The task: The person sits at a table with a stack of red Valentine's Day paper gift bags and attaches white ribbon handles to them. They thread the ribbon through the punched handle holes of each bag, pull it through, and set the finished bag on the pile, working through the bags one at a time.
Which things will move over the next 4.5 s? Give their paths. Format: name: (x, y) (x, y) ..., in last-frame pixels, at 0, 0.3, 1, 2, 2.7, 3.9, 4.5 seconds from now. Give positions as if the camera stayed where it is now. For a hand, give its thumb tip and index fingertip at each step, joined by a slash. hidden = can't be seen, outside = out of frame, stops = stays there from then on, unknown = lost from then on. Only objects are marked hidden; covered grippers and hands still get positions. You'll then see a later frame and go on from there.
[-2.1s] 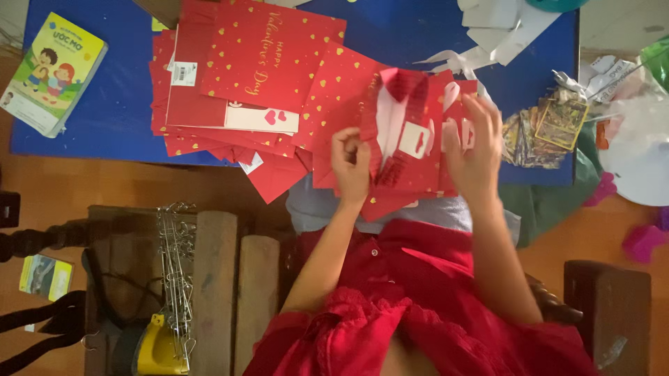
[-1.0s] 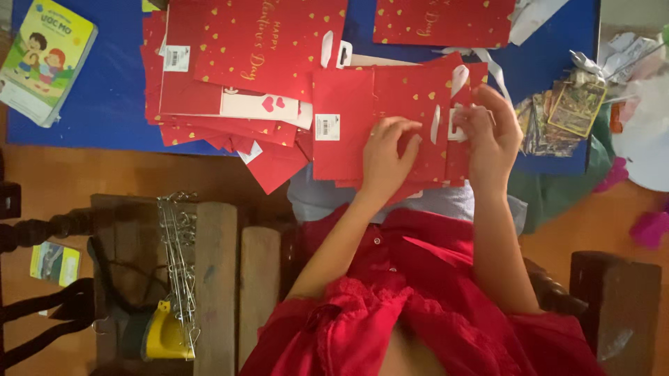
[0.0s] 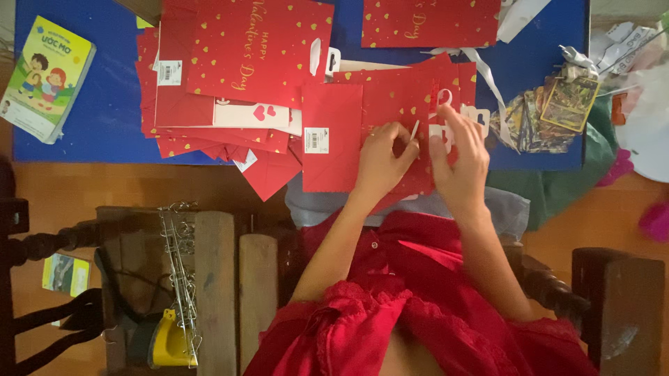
red Valentine's gift bag: (369, 139) (372, 141) (369, 137) (370, 144) (363, 145) (356, 143) (348, 144)
white ribbon handle: (414, 132) (411, 134) (405, 142) (408, 152) (401, 145) (357, 141) (377, 143)
left hand: (416, 143)/(406, 143) (412, 145)/(405, 145) (405, 139)/(401, 140) (405, 132)/(406, 125) (389, 126)/(392, 122) (376, 122)/(379, 125) (402, 130)/(402, 116)
right hand: (436, 137)/(443, 109) (439, 134)/(440, 106) (419, 137)/(419, 127) (426, 139)/(423, 128) (420, 136)/(422, 128) (418, 134)/(415, 123) (421, 131)/(417, 118)

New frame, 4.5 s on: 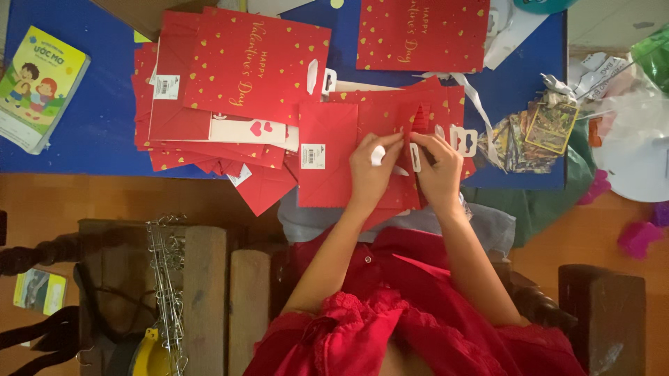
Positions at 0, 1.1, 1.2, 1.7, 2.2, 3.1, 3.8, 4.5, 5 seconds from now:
white ribbon handle: (377, 156) (386, 150) (383, 149) (390, 156) (378, 134) (382, 135) (377, 134) (376, 137) (390, 149)
left hand: (400, 144)/(400, 132) (396, 140)/(392, 137) (394, 138)/(391, 139) (409, 138)/(394, 148) (433, 179)/(408, 161) (406, 162)/(395, 158) (409, 162)/(398, 161) stops
right hand: (416, 146)/(413, 134) (411, 138)/(413, 129) (409, 136)/(411, 129) (419, 139)/(419, 133) (420, 134)/(419, 124) (412, 174)/(411, 160) (429, 155)/(429, 155) (411, 169)/(410, 158) (424, 159)/(425, 156)

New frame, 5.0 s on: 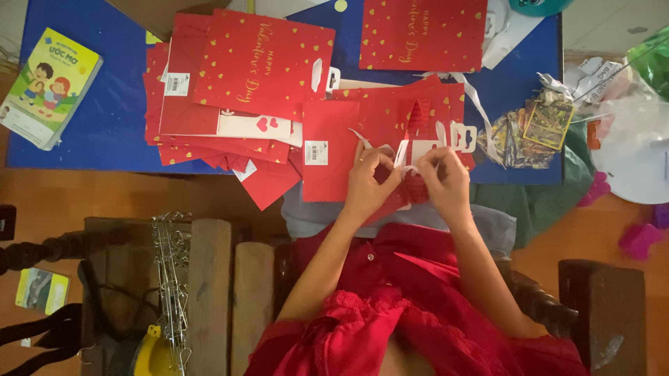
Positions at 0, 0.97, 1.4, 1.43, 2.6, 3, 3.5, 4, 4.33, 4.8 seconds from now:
white ribbon handle: (385, 153) (404, 172) (406, 176) (406, 175) (434, 165) (417, 187) (428, 177) (437, 177) (452, 171) (439, 171)
right hand: (419, 163)/(420, 160) (407, 178)/(406, 164) (405, 180)/(402, 168) (405, 180)/(402, 168) (420, 168)/(421, 161) (403, 180)/(404, 170) (409, 174)/(409, 166) (411, 174)/(410, 170) (419, 171)/(419, 168) (408, 179)/(410, 172)

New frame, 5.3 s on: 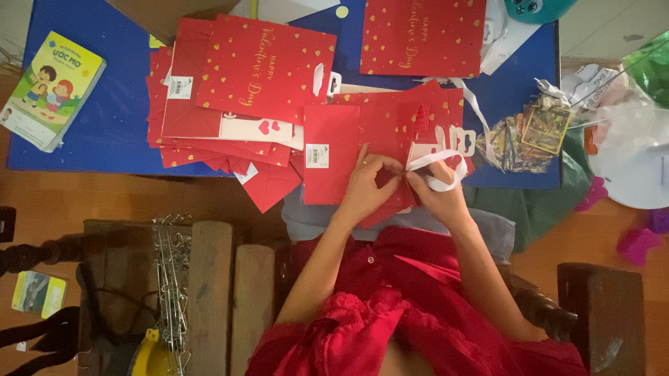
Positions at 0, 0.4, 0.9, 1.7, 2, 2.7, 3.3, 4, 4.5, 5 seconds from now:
red Valentine's gift bag: (363, 155) (363, 153) (363, 151) (364, 152) (363, 151) (366, 151) (369, 145) (371, 142) (375, 115) (374, 125)
white ribbon handle: (445, 167) (446, 165) (446, 162) (449, 167) (443, 172) (450, 172) (467, 43) (510, 32) stops
left hand: (397, 178)/(398, 170) (401, 178)/(398, 170) (397, 175)/(398, 169) (399, 173)/(401, 169) (400, 171)/(397, 168) (401, 168)/(394, 157) (401, 163)/(394, 148) (387, 175)/(382, 165) (414, 156)/(417, 142) (419, 156)/(413, 155)
right hand: (411, 176)/(415, 168) (413, 174)/(417, 166) (415, 172)/(417, 165) (416, 170)/(415, 164) (416, 168)/(410, 162) (432, 160)/(433, 143) (463, 99)/(477, 63) (442, 153)/(435, 155) (436, 154)/(431, 148) (444, 154)/(427, 158)

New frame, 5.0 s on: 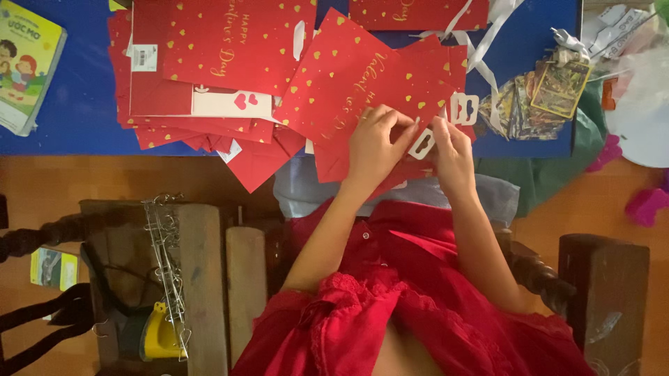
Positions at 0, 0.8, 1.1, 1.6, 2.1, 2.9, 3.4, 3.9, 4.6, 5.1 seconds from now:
red Valentine's gift bag: (364, 92) (357, 134) (363, 132) (375, 153) (368, 148) (367, 149) (368, 149) (368, 146) (371, 142) (372, 140)
white ribbon handle: (416, 122) (404, 151) (398, 148) (391, 157) (377, 131) (378, 136) (380, 132) (377, 120) (372, 106) (423, 93)
left hand: (413, 126)/(406, 124) (401, 153)/(397, 151) (388, 142)/(386, 142) (385, 148)/(384, 150) (367, 132)/(369, 128) (384, 118)/(385, 116) (396, 115)/(392, 119) (409, 119)/(408, 118) (401, 109)/(404, 114) (420, 111)/(416, 97)
right hand: (441, 121)/(422, 126) (406, 146)/(412, 130) (426, 137)/(424, 139) (412, 153)/(412, 145) (422, 135)/(420, 128) (417, 135)/(418, 131) (421, 133)/(420, 132) (422, 130)/(423, 129) (425, 127)/(425, 123) (436, 114)/(427, 111)

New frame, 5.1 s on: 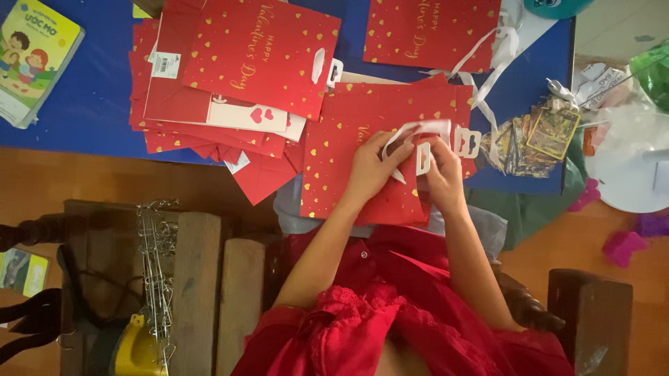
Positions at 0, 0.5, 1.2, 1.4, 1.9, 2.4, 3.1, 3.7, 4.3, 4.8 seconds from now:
white ribbon handle: (413, 132) (402, 120) (389, 120) (412, 124) (408, 130) (409, 131) (414, 138) (411, 138) (417, 141) (385, 128)
left hand: (410, 147)/(407, 134) (411, 146)/(405, 146) (403, 143)/(401, 144) (410, 145)/(400, 145) (406, 143)/(398, 150) (409, 142)/(398, 148) (408, 146)/(404, 143) (407, 146)/(403, 144) (410, 151)/(410, 141) (404, 162)/(400, 146)

